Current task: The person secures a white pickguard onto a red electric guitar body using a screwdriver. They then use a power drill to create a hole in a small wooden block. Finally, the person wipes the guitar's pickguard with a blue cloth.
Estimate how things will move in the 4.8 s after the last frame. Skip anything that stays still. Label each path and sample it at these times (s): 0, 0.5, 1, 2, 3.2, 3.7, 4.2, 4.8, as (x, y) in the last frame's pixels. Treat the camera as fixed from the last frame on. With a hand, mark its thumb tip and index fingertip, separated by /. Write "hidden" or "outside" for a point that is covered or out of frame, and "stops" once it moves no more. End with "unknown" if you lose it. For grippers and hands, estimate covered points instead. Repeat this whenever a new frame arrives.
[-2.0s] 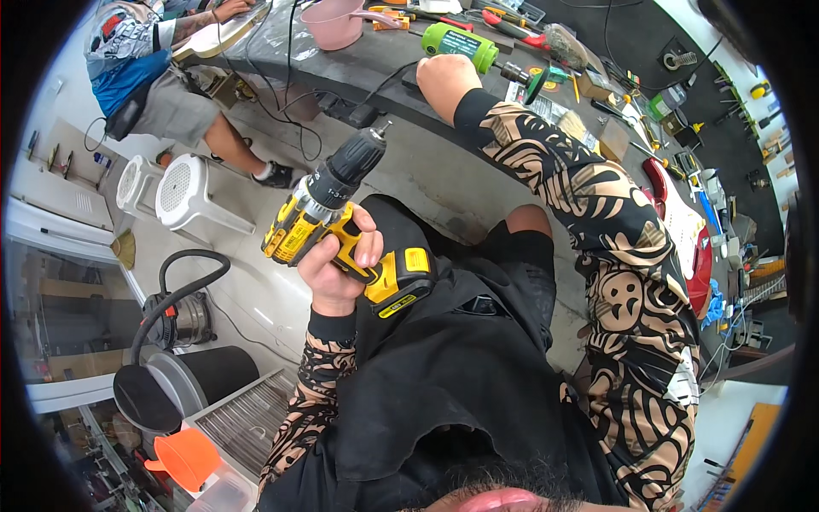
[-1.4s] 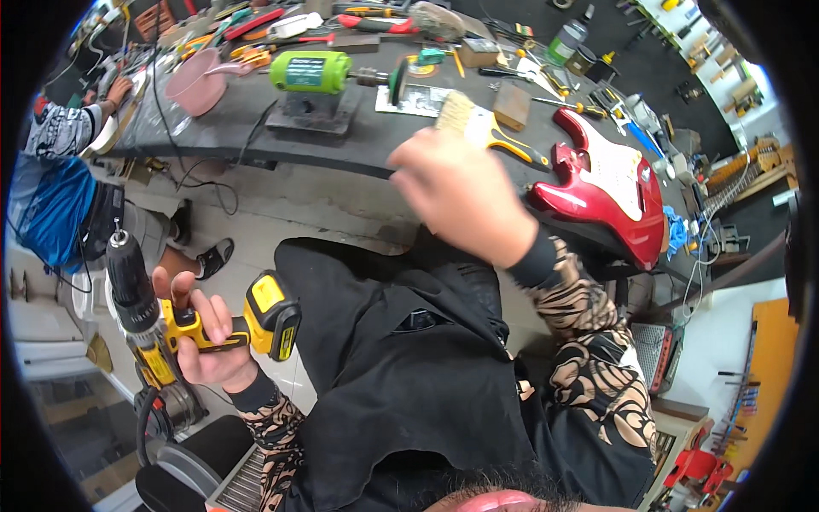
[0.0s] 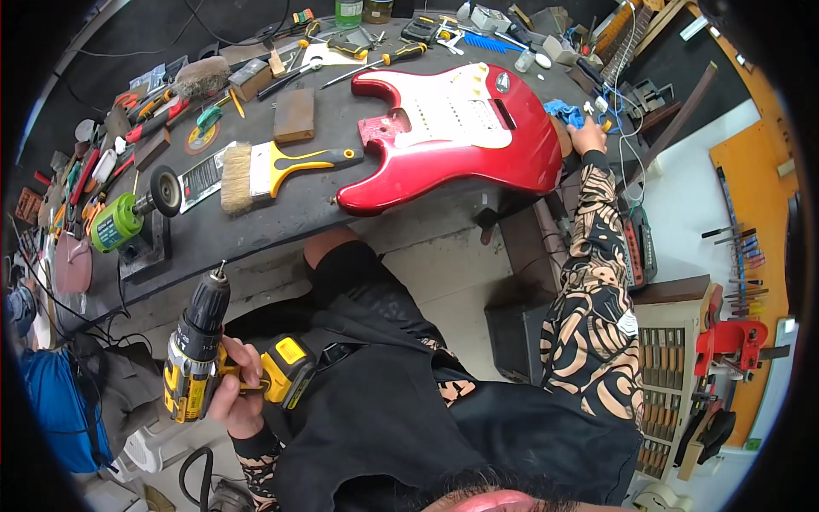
yellow and black cordless drill: (211, 362) (244, 349) (245, 372) (241, 357) (241, 345) (262, 367) (239, 353) (258, 360)
blue cloth: (566, 114) (603, 164) (315, 289) (329, 290) (565, 113) stops
small metal screw: (223, 265) (301, 257) hidden hidden (295, 251) (297, 232) (269, 235) hidden
left hand: (231, 382)/(216, 324) (268, 373)/(263, 319) (274, 392)/(255, 357) (261, 382)/(250, 344) (262, 375)/(263, 328) (306, 369)/(263, 325) (276, 363)/(264, 325) (284, 384)/(255, 342)
right hand: (577, 122)/(585, 119) (642, 118)/(612, 106) (295, 267)/(281, 264) (291, 279)/(292, 276) (547, 75)/(556, 51) (238, 261)/(243, 289) (272, 230)/(236, 243) (290, 288)/(278, 297)

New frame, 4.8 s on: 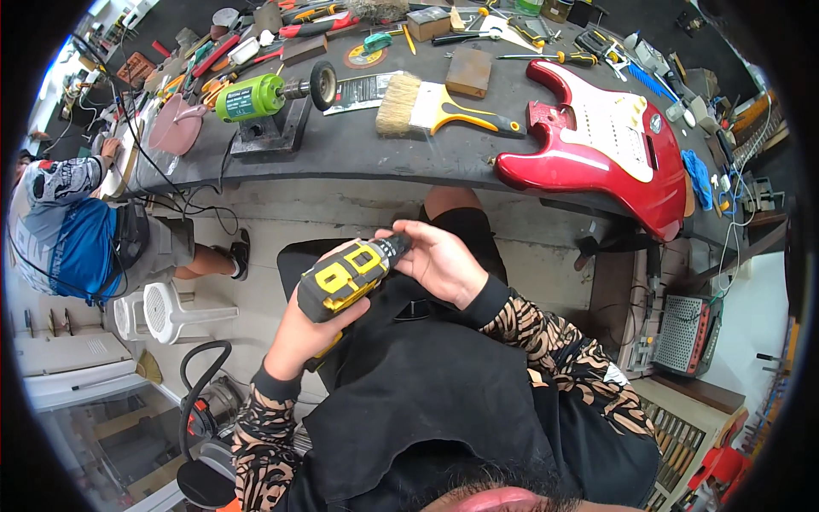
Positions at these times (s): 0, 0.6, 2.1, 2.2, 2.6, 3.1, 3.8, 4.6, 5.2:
yellow and black cordless drill: (348, 276) (407, 114) (413, 51) stops
blue cloth: (697, 178) (697, 178) (697, 178) (697, 178) (697, 178) (697, 178) (697, 178) (691, 164) (634, 123)
small metal screw: hidden hidden (587, 247) (575, 249) (534, 264) (441, 160) (483, 117) (512, 89) (512, 89)
left hand: (366, 309)/(355, 258) (403, 169)/(462, 39) (501, 187)/(524, 173) (540, 243)/(545, 230) (527, 258)/(534, 257) (437, 150)/(440, 165) (515, 97)/(519, 91) (502, 83)/(498, 76) (572, 175)/(583, 144)
right hand: (410, 224)/(394, 227) (460, 264)/(449, 265) (585, 252)/(608, 232) (573, 252)/(600, 225) (544, 267)/(560, 224) (496, 345)/(499, 340) (552, 314)/(554, 319) (697, 173)/(700, 168) (636, 139)/(635, 127)

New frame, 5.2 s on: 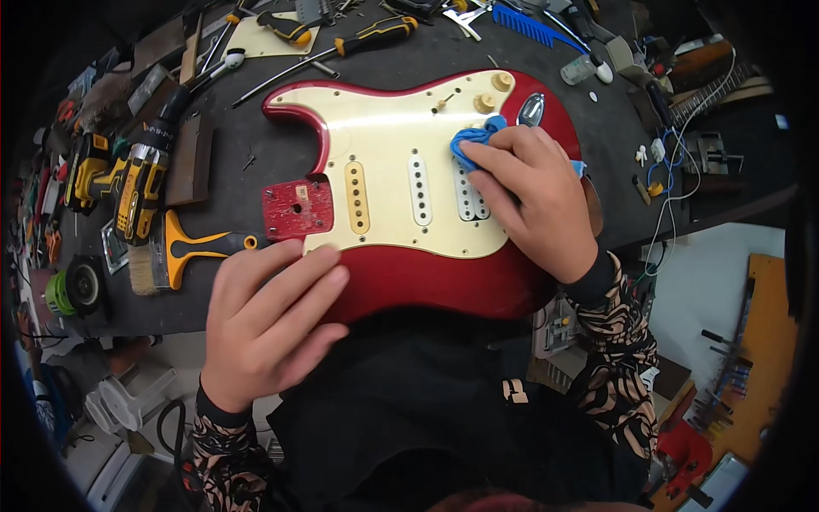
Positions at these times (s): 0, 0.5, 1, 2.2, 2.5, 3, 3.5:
blue cloth: (479, 141) (480, 138) (509, 145) (490, 137) (508, 142) (496, 136) (490, 138)
left hand: (329, 320)/(333, 273) (344, 305)/(350, 258) (339, 298)/(350, 255) (334, 292)/(353, 251) (338, 288)/(353, 251) stops
right hand: (481, 175)/(477, 153) (490, 176)/(469, 150) (513, 185)/(498, 162) (481, 176)/(473, 161) (512, 171)/(505, 159) (499, 173)/(493, 160) (484, 183)/(479, 172)

